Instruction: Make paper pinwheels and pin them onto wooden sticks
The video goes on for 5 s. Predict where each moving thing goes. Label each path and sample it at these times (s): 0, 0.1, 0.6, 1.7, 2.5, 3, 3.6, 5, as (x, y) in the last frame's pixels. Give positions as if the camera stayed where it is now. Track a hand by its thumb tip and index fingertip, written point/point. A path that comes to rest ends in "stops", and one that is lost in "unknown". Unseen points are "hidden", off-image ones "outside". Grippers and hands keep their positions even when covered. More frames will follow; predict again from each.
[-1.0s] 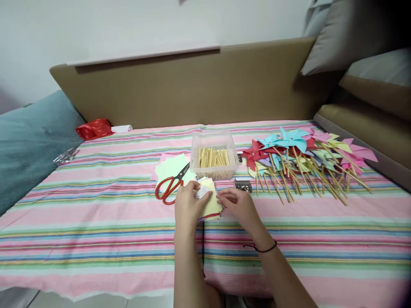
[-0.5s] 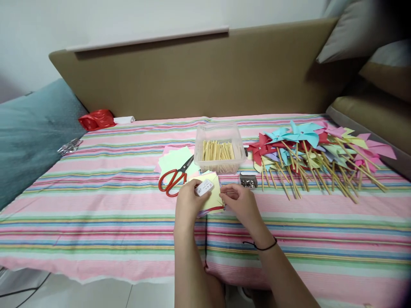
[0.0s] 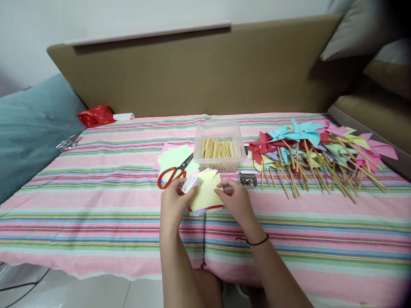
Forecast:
pale yellow slit paper square: (206, 190) (207, 190) (246, 186) (246, 185) (241, 183) (242, 184) (243, 184) (238, 179)
small white labeled packet: (189, 184) (189, 184) (200, 185) stops
right hand: (217, 189)/(217, 189) (218, 189)/(219, 189) (259, 184)/(262, 184) (259, 184)/(258, 191) (256, 186)/(254, 189) (249, 183)/(254, 183) (247, 184)/(252, 183) (245, 181)/(256, 166)

